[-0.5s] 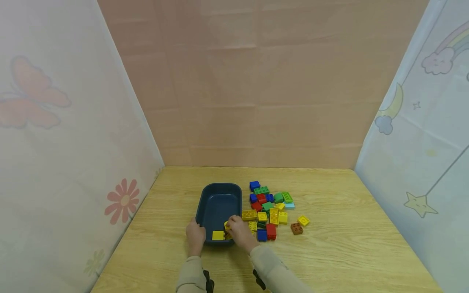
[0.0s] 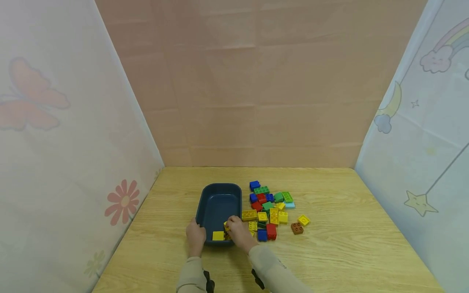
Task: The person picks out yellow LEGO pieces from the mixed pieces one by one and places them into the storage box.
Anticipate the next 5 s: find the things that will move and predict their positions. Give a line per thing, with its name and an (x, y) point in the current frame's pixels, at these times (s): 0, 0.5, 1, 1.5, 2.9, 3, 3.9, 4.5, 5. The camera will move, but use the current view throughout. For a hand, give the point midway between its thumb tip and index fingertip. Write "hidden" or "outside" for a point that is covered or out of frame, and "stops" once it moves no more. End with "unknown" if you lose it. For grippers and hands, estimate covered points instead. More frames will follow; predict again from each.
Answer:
flat yellow square LEGO piece: (304, 220) (304, 220) (304, 220) (304, 220) hidden hidden hidden (268, 199) (254, 200)
right hand: (229, 233) (229, 232) (245, 223) (268, 219) (304, 226) (305, 226) (297, 216) (271, 207) (255, 208)

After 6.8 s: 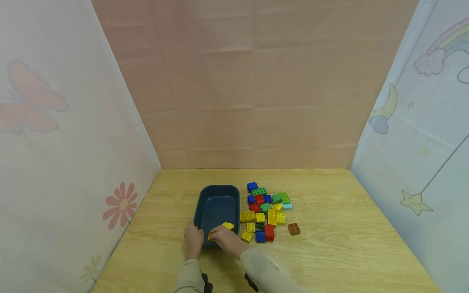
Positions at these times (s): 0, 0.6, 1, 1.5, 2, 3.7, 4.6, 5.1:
small yellow LEGO block: (281, 218) (281, 218) (281, 218) (281, 218) (281, 218) (280, 215) (276, 207) (251, 206)

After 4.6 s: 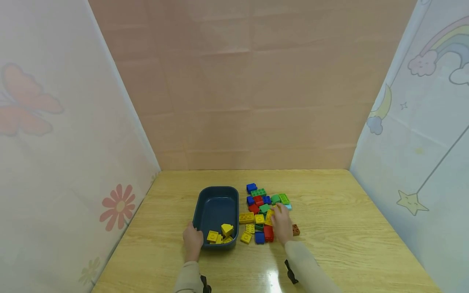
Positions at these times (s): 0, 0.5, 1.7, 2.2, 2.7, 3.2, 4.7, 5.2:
small yellow LEGO block: (275, 208) (250, 207) (229, 215) (228, 217) hidden hidden (230, 211) (230, 211)
right hand: (276, 214) (251, 210) (231, 220) (230, 223) (230, 227) (228, 228) (269, 218) (271, 220)

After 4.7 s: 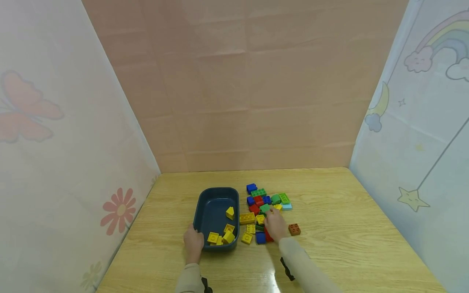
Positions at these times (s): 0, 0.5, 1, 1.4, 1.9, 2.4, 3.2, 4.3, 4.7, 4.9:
long yellow LEGO brick: hidden (270, 215) (272, 216) (274, 215) (272, 214) (271, 212) (265, 208) (246, 205) (240, 207) (238, 209)
right hand: (269, 219) (272, 220) (272, 222) (274, 224) (276, 225) (274, 223) (268, 216) (250, 214) (244, 216) (241, 218)

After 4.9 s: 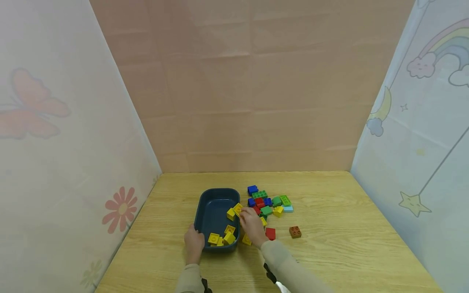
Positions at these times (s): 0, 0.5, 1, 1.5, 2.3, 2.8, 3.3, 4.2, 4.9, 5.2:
long yellow LEGO brick: (239, 210) (232, 215) (228, 220) (227, 224) (226, 228) stops
right hand: (242, 219) (236, 224) (232, 228) (231, 231) (231, 236) (228, 234) (236, 228) (261, 217) (275, 216) (276, 217)

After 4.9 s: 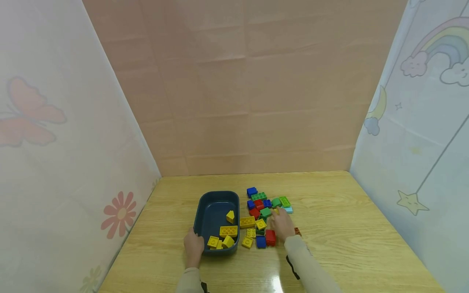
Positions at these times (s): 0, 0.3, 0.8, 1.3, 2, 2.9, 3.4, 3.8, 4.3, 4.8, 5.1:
small yellow studded LEGO piece: (277, 212) (277, 212) (277, 213) (278, 214) (269, 213) (250, 208) (237, 211) (225, 220) (217, 230) (217, 233) (217, 234)
right hand: (275, 218) (276, 219) (279, 222) (281, 224) (271, 217) (253, 213) (240, 217) (228, 226) (219, 237) stops

